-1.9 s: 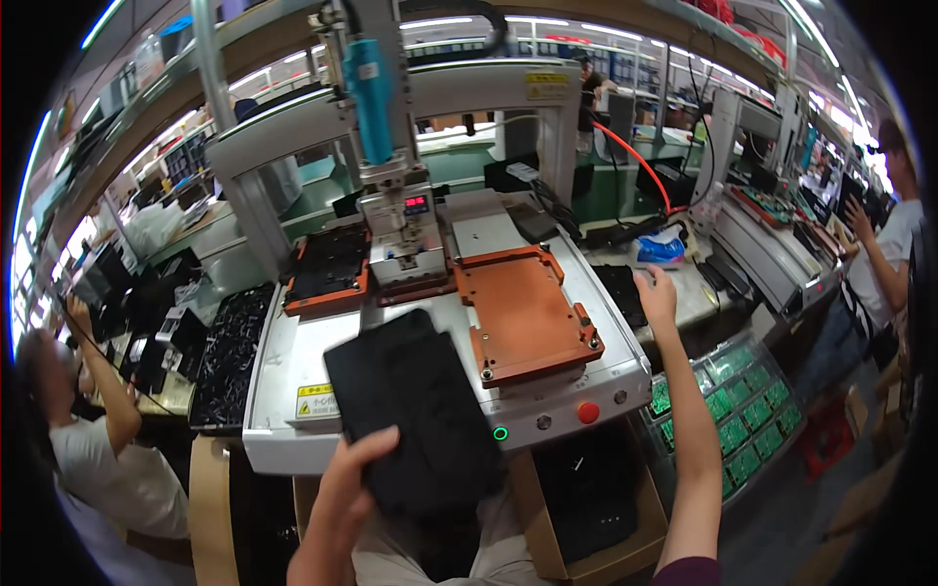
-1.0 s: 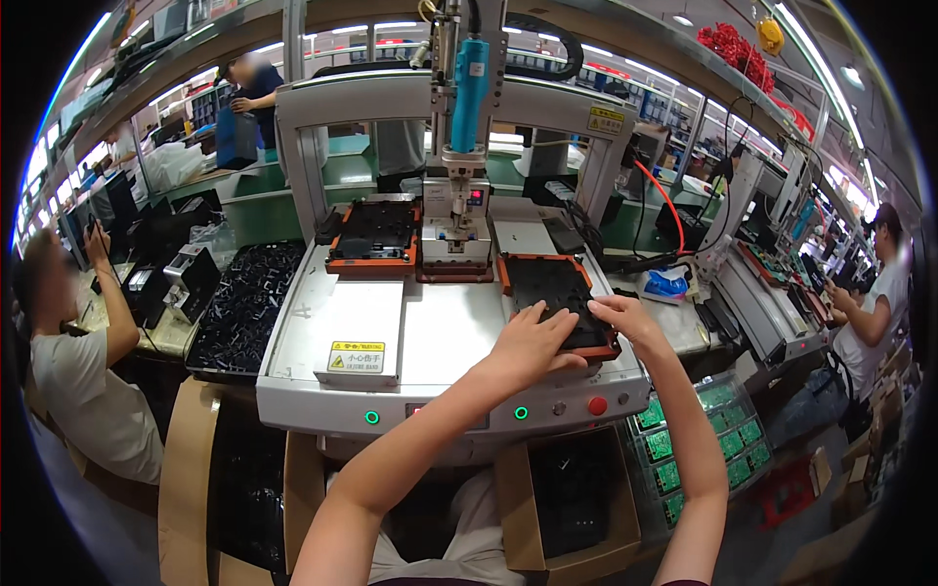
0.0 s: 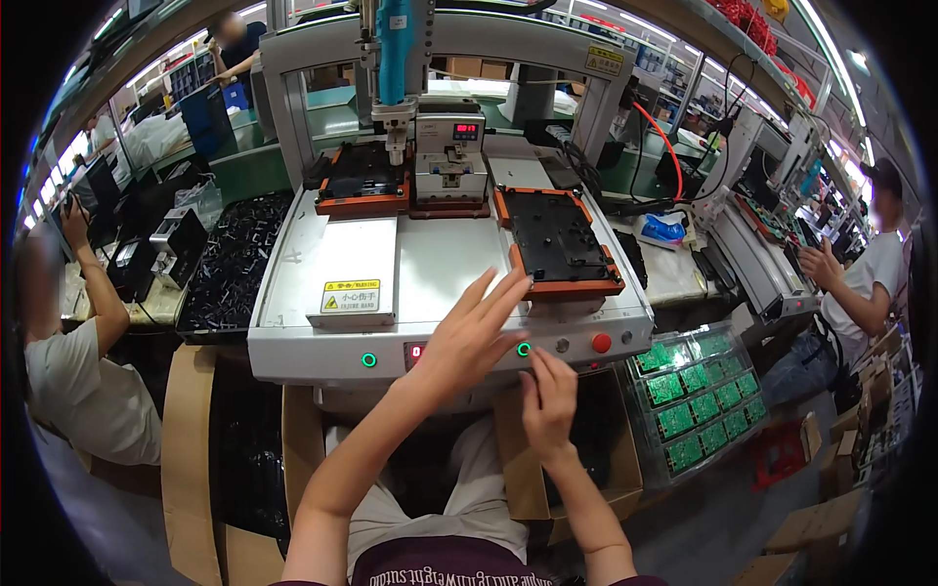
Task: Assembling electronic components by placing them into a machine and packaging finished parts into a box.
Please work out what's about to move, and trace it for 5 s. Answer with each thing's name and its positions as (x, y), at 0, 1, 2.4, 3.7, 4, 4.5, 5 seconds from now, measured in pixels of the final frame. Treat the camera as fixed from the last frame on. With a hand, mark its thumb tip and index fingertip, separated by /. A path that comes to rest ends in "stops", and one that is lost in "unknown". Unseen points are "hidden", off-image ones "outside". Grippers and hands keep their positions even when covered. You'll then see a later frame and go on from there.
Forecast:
stack of black ribbed housings: hidden (281, 459) (296, 440) (242, 445) (241, 464) (260, 498) hidden
clear plastic bag: hidden (281, 459) (296, 440) (239, 440) (235, 456) (212, 488) (354, 484)
left hand: (518, 338)/(525, 285) (287, 489)/(277, 487) (331, 437)/(320, 415) (231, 465)/(241, 454) (217, 478)/(217, 474) (242, 472)/(236, 464) (315, 434)/(302, 420)
right hand: (534, 373)/(539, 352) (530, 360)/(540, 336) (473, 501)/(473, 498) (243, 440)/(258, 435) (245, 453)/(262, 458) (234, 523)/(249, 523) (497, 473)/(490, 468)

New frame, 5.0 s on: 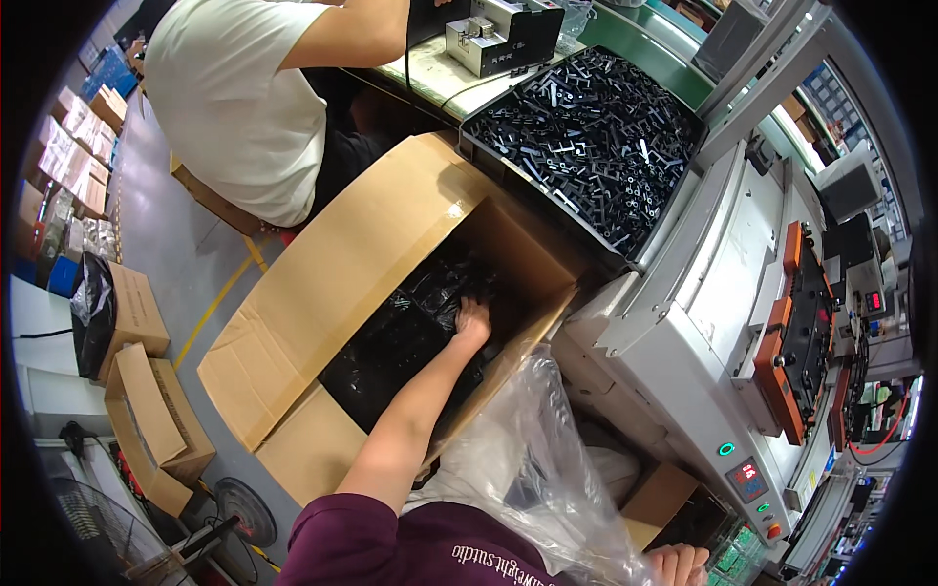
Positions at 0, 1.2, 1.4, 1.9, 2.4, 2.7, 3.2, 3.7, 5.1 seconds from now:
stack of black ribbed housings: (447, 286) (448, 286) (429, 296) (368, 342) (412, 388) (412, 394) hidden hidden hidden
stack of black ribbed housings: hidden hidden hidden hidden hidden hidden hidden (430, 315) (410, 351)
clear plastic bag: (535, 461) (526, 403) (490, 367) (516, 391) (556, 439) (562, 502) (634, 491) (602, 482) (556, 433)
clear plastic bag: (447, 286) (448, 286) (429, 296) (384, 330) (445, 458) (501, 497) hidden hidden hidden
clear plastic bag: hidden hidden hidden hidden hidden hidden hidden (429, 316) (409, 348)
left hand: (483, 320)/(481, 296) (398, 282)/(388, 265) (355, 277)/(365, 263) (309, 308)/(305, 290) (423, 379)/(429, 355) (423, 368)/(426, 344) (460, 300)/(453, 275) (469, 303)/(453, 267) (357, 344)/(366, 337)
right hand: (679, 579)/(678, 571) (522, 352)/(523, 344) (462, 304)/(480, 294) (385, 365)/(395, 369) (427, 528)/(429, 521) outside (719, 570)/(708, 580) (662, 517)/(663, 515) (472, 358)/(484, 352)

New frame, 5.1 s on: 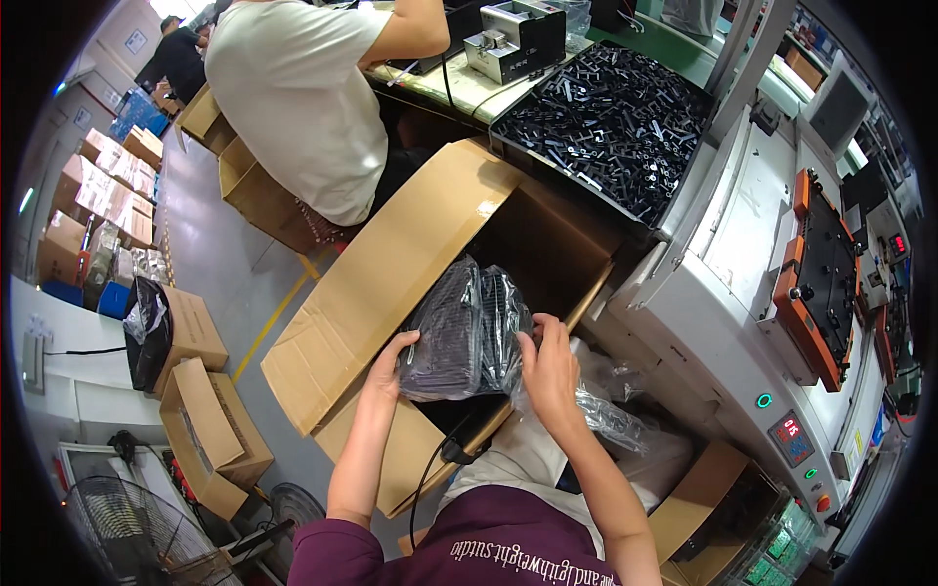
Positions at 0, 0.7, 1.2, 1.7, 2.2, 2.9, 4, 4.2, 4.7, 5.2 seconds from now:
stack of black ribbed housings: (462, 333) (441, 344) (453, 336) (453, 336) (453, 336) (463, 323) hidden hidden hidden hidden
stack of black ribbed housings: hidden hidden hidden hidden hidden hidden hidden hidden (466, 275) (484, 292)
clear plastic bag: (601, 403) (580, 391) (586, 445) (694, 490) (701, 482) (649, 479) (621, 460) (619, 457) (599, 438) (604, 382)
clear plastic bag: (462, 333) (441, 344) (519, 419) (629, 424) hidden hidden hidden hidden hidden hidden
clear plastic bag: hidden hidden hidden hidden hidden hidden hidden hidden (468, 272) (484, 291)
left hand: (413, 334)/(422, 329) (415, 341)/(403, 320) (477, 382)/(476, 368) (510, 385)/(504, 351) (482, 369)/(487, 325) (461, 342)/(451, 309) (487, 284)/(480, 252) (484, 289)/(481, 252) (456, 260)/(441, 231) (441, 290)/(440, 282)
right hand: (520, 336)/(530, 331) (442, 366)/(452, 377) (545, 487)/(565, 496) (747, 557)/(745, 558) (785, 528)/(779, 529) (720, 464)/(719, 459) (656, 474)/(659, 485) (646, 467)/(648, 474) (610, 404)/(607, 396) (511, 299)/(530, 308)

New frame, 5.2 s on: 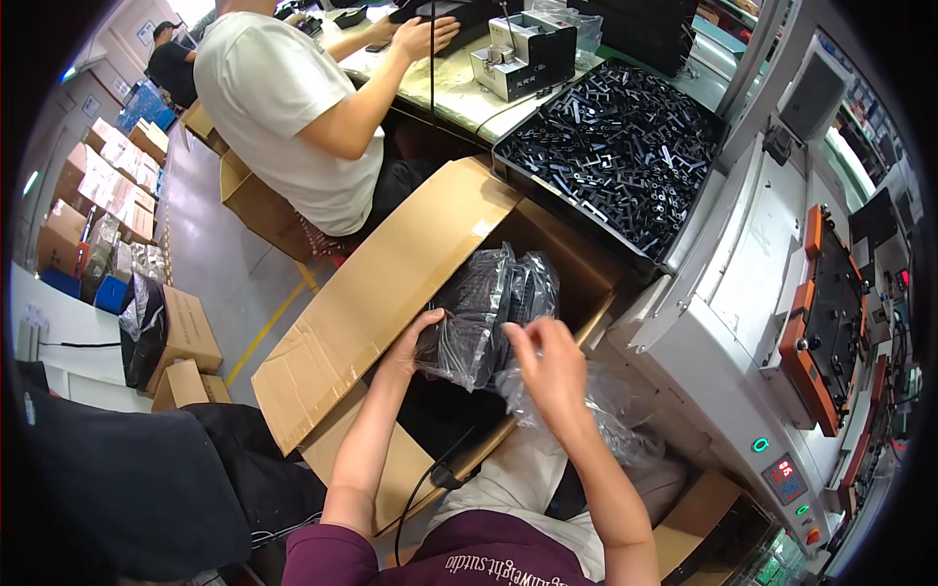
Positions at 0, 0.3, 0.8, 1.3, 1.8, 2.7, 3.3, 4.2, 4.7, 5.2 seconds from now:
stack of black ribbed housings: (484, 315) (487, 302) (483, 360) (467, 369) (467, 369) hidden hidden hidden hidden hidden
stack of black ribbed housings: hidden hidden hidden hidden hidden (468, 334) (435, 360) (448, 359) (447, 367) (447, 374)
clear plastic bag: (601, 418) (584, 389) (542, 397) (621, 476) (627, 482) (596, 423) (583, 396) (632, 498) outside (677, 575)
clear plastic bag: (484, 315) (487, 302) (551, 315) hidden hidden hidden hidden hidden hidden hidden
clear plastic bag: hidden hidden hidden hidden hidden (469, 336) (434, 362) (518, 442) (697, 500) hidden
left hand: (440, 313)/(439, 304) (459, 297)/(450, 284) (526, 319)/(526, 304) (466, 283)/(454, 255) (470, 269)/(459, 246) (437, 337)/(439, 322) (425, 357)/(413, 338) (466, 392)/(462, 369) outside/(670, 579) (621, 570)/(651, 547)
right hand: (510, 330)/(530, 338) (503, 305)/(516, 315) (567, 360)/(579, 370) (689, 542)/(685, 550) (672, 513)/(677, 527) (496, 356)/(514, 360) (452, 373)/(463, 372) (721, 490)/(706, 488) outside (721, 558)/(725, 546)

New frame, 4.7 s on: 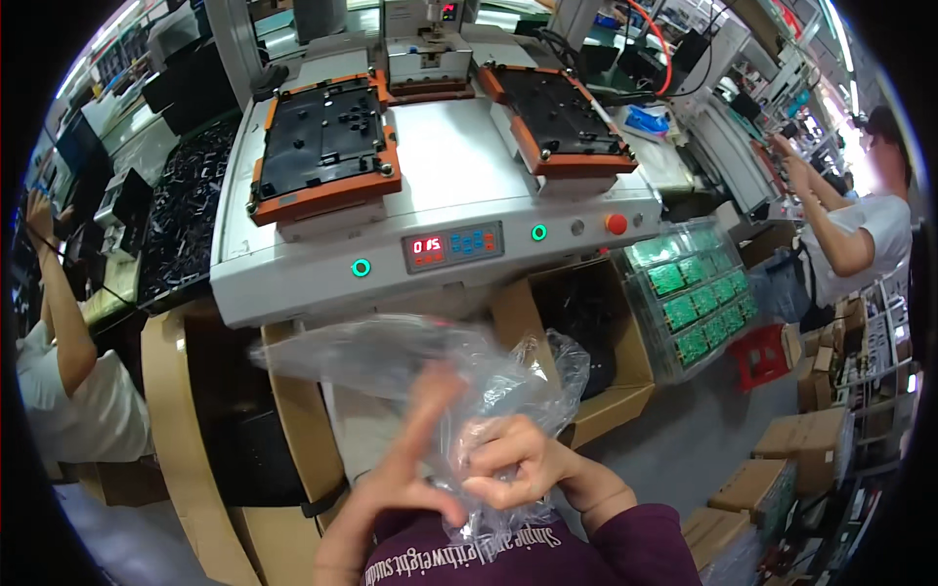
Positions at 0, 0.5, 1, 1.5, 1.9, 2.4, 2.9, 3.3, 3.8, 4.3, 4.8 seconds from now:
clear plastic bag: (491, 410) (520, 393) (432, 425) (519, 351) (423, 450) (469, 447) (436, 384) (418, 406) (394, 381) (287, 367) (242, 375)
left hand: (461, 529)/(447, 423) (487, 441)/(486, 402) (401, 444)/(416, 429) (361, 446)/(363, 435) (344, 399)/(343, 386) (384, 406)/(377, 382) (487, 438)/(495, 416) (369, 380)/(376, 368) (473, 454)/(492, 427) (252, 405)/(267, 387) (268, 379)/(258, 371)
right hand: (485, 480)/(494, 475) (487, 359)/(482, 347) (423, 451)/(419, 415) (518, 336)/(516, 329) (430, 460)/(399, 392) (454, 438)/(425, 414) (465, 436)/(454, 415) (436, 431)/(434, 420) (509, 443)/(493, 432) (283, 422)/(274, 420) (446, 374)/(435, 362)

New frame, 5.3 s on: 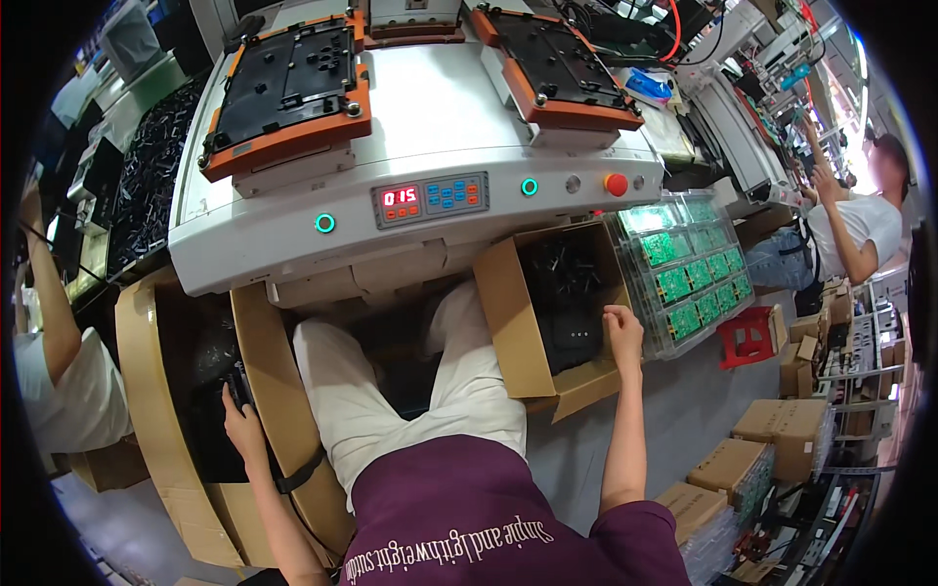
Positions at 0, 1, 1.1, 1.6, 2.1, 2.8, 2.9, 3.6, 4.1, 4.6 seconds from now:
black ribbed housing with holes: (239, 393) (384, 384) (382, 384) (328, 418) (347, 413) (326, 384) (320, 384) (403, 416) (406, 420) (408, 444)
small black plastic insert: hidden hidden hidden hidden (412, 398) (336, 402) (330, 408) (376, 389) (384, 388) hidden
black cover plate: (572, 337) (572, 337) (572, 337) (572, 337) (572, 337) (572, 337) (572, 337) (572, 337) (604, 329) (391, 408)
left hand: (245, 408)/(227, 388) (341, 373)/(350, 357) (338, 371)/(346, 354) (348, 384)/(393, 358) (334, 372)/(356, 324) (293, 353)/(297, 300) (287, 343)/(300, 312) (435, 395)/(485, 408) (434, 403)/(480, 417) (430, 404)/(450, 433)
right hand: (608, 313)/(606, 306) (570, 266)/(572, 264) (580, 259)/(580, 257) (450, 435)/(437, 434) (430, 408)/(429, 398) (346, 434)/(350, 407) (344, 434)/(351, 409) (576, 342)/(584, 307) (605, 339)/(618, 305) (416, 395)/(422, 357)

